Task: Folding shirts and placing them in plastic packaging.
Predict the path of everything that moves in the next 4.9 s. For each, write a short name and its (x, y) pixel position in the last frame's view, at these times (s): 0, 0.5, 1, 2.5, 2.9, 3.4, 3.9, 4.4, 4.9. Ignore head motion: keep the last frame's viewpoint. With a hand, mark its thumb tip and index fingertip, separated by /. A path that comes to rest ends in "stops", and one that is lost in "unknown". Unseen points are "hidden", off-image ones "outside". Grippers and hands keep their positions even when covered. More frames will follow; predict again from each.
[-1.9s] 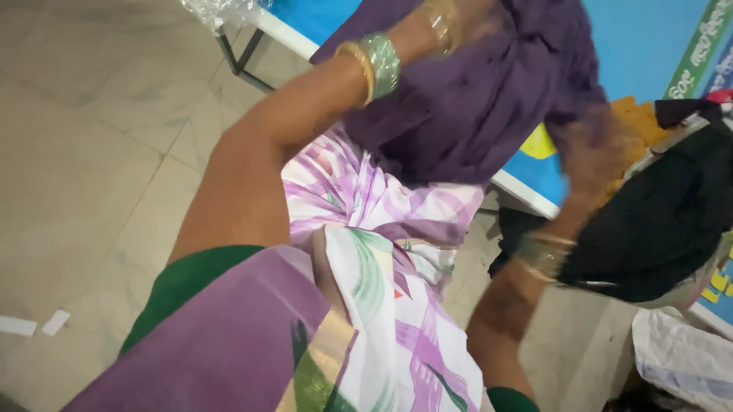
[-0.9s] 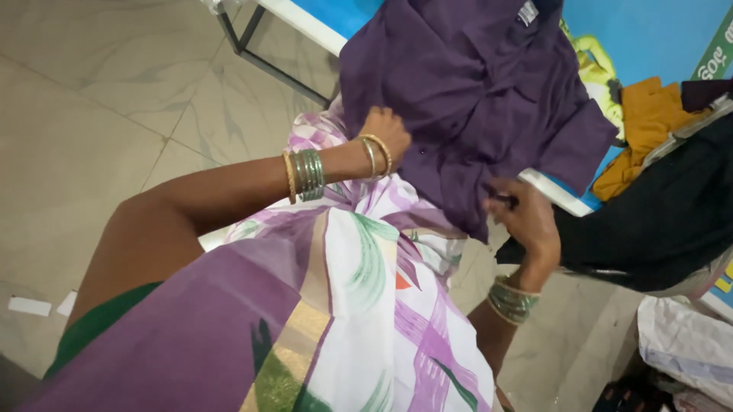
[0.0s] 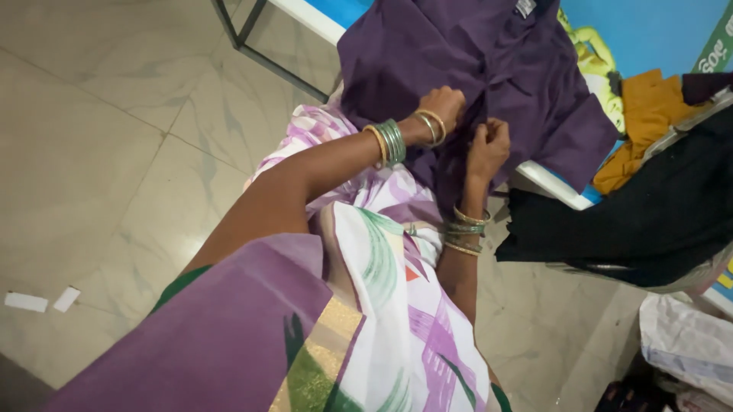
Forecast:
purple button-up shirt: (479, 80) (480, 80) (480, 81) (478, 77) (496, 40) (488, 30) (486, 28) (494, 28) (493, 49)
left hand: (451, 113)/(456, 111) (455, 123)/(459, 119) (455, 122)/(458, 118) (419, 62)/(417, 19) (435, 5)/outside unknown
right hand: (481, 124)/(486, 123) (467, 128)/(490, 116) (467, 130)/(488, 117) (495, 121)/(527, 110) (518, 71)/(551, 60) (523, 49)/(554, 39) (528, 52)/(560, 37) (471, 147)/(490, 150) (505, 174)/(534, 158)

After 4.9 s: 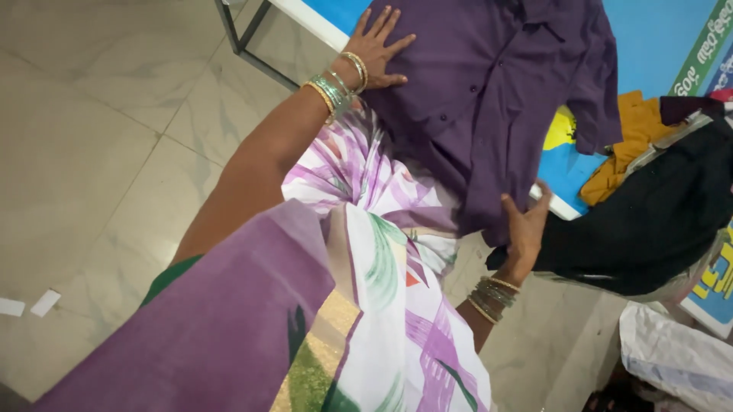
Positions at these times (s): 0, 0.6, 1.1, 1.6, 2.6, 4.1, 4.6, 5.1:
purple button-up shirt: (495, 71) (485, 72) (484, 71) (488, 73) (490, 70) (482, 74) stops
left hand: (407, 77)/(414, 32) (436, 136)/(455, 118) (461, 96)/(462, 94) (466, 106)/(467, 105) (470, 102)/(472, 101) (464, 104)/(461, 87) (455, 106)/(455, 97) (454, 101)/(453, 95)
right hand: (504, 195)/(534, 179) (481, 109)/(491, 112) (485, 108)/(487, 108) (478, 113)/(483, 110) (478, 113)/(478, 108) (470, 113)/(477, 106) outside outside

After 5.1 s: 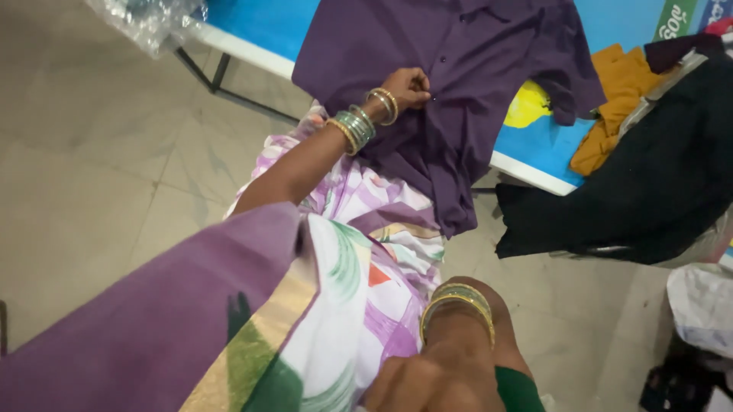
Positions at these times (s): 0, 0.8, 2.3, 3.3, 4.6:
left hand: (429, 95)/(427, 89) (435, 104)/(434, 98) (425, 131)/(425, 120) (423, 128)/(427, 125) (380, 63)/(360, 33)
right hand: outside (460, 219)/(442, 212) (446, 140)/(449, 134) (443, 132)/(451, 130) (470, 120)/(487, 104)

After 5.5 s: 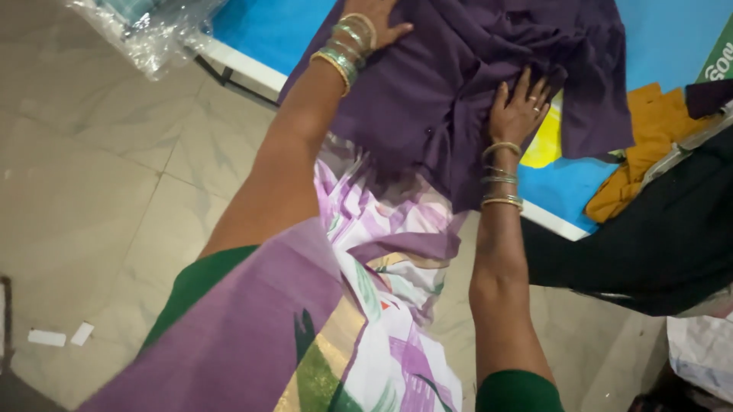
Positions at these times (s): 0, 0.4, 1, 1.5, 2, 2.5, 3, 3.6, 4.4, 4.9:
purple button-up shirt: (460, 66) (462, 57) (464, 68) (469, 68) (466, 66) (469, 68) (465, 69) (457, 68) (452, 57) (453, 51)
left hand: (410, 32)/outside (430, 122)/(436, 102) (426, 128)/(429, 124) (430, 140)/(433, 134) (428, 134)/(432, 128) (433, 131)/(428, 119) (404, 100)/(395, 60) (372, 66)/(372, 28) (382, 80)/(375, 46) (395, 43)/(394, 3)
right hand: (505, 84)/(532, 67) (449, 124)/(464, 122) (458, 136)/(462, 133) (440, 141)/(455, 133) (442, 145)/(461, 130) (434, 139)/(459, 129) (474, 156)/(505, 150) (475, 189)/(481, 184) (473, 128)/(487, 114) (469, 85)/(492, 68)

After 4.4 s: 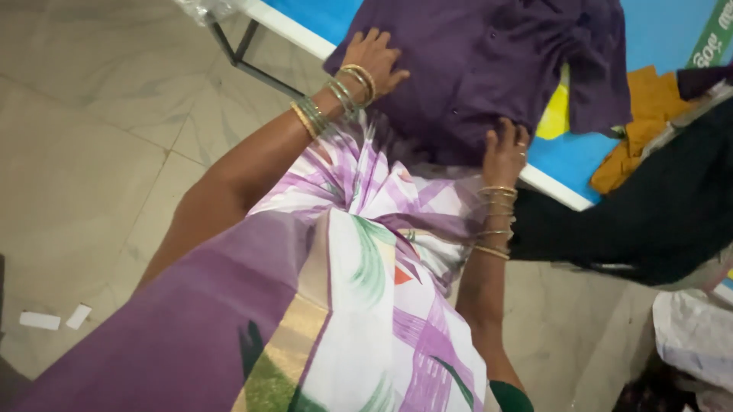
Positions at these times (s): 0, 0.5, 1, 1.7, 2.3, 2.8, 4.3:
purple button-up shirt: (475, 59) (475, 54) (478, 53) (467, 55) (458, 93) (464, 134) (520, 41)
left hand: (405, 77)/(399, 43) (419, 41)/(421, 2) unknown
right hand: (490, 132)/(504, 119) (488, 90)/(511, 74) (498, 64)/(523, 49) (438, 126)/(468, 110) (505, 163)/(539, 160) (630, 236)/(613, 187) (494, 129)/(531, 105)

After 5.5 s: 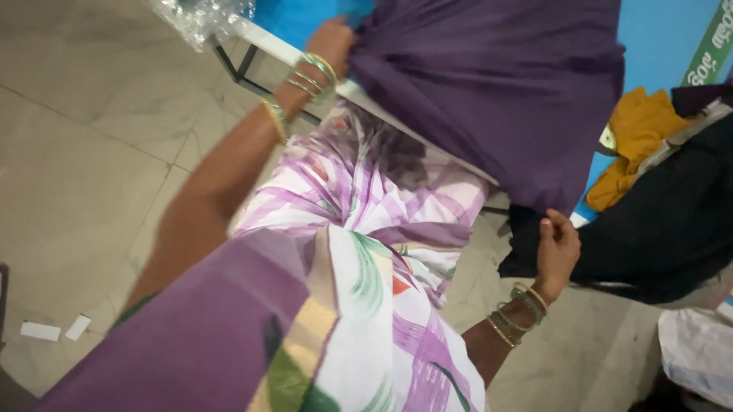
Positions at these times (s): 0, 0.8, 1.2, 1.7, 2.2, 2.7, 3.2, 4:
purple button-up shirt: (498, 80) (489, 84) (472, 97) (472, 68) (477, 68) (488, 73) (485, 92) (488, 94)
left hand: (344, 59)/(351, 42) outside (409, 60)/(400, 15) outside outside (329, 35)/(324, 10) (354, 41)/(339, 35) (320, 69)/(320, 53)
right hand: (545, 222)/(551, 213) (524, 176)/(533, 180) (526, 140)/(553, 127) (562, 69)/(588, 59) (576, 69)/(583, 66) (542, 195)/(567, 196) (497, 230)/(503, 211) (537, 255)/(524, 252)

